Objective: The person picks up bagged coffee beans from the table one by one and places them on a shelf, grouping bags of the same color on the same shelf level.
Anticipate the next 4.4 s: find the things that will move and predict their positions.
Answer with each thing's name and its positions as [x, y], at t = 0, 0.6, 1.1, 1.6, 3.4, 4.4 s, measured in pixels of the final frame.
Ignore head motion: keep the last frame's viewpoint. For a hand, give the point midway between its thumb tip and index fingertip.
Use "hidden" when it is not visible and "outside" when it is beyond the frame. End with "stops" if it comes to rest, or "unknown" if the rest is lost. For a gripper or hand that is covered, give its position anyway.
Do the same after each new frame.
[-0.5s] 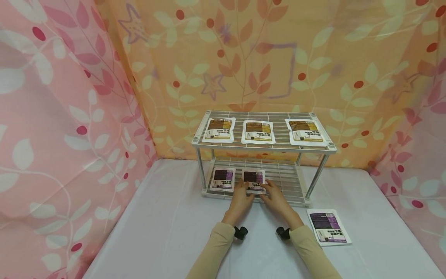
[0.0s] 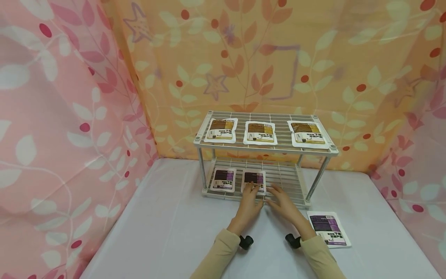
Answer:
purple and white coffee bag: [328, 229] [328, 229] [328, 229] [328, 229] [326, 228] [311, 215]
left hand: [261, 194] [279, 206] [289, 213] [303, 221] [317, 227] [305, 221]
right hand: [267, 196] [286, 202] [298, 205] [316, 206] unknown

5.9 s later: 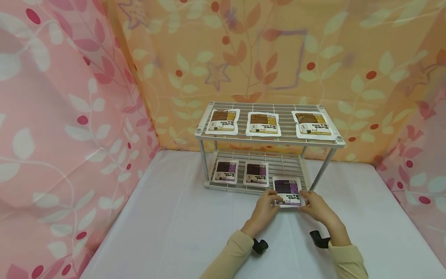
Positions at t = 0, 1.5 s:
purple and white coffee bag: [288, 191] [290, 179]
left hand: [282, 204] [285, 188]
right hand: [301, 202] [294, 190]

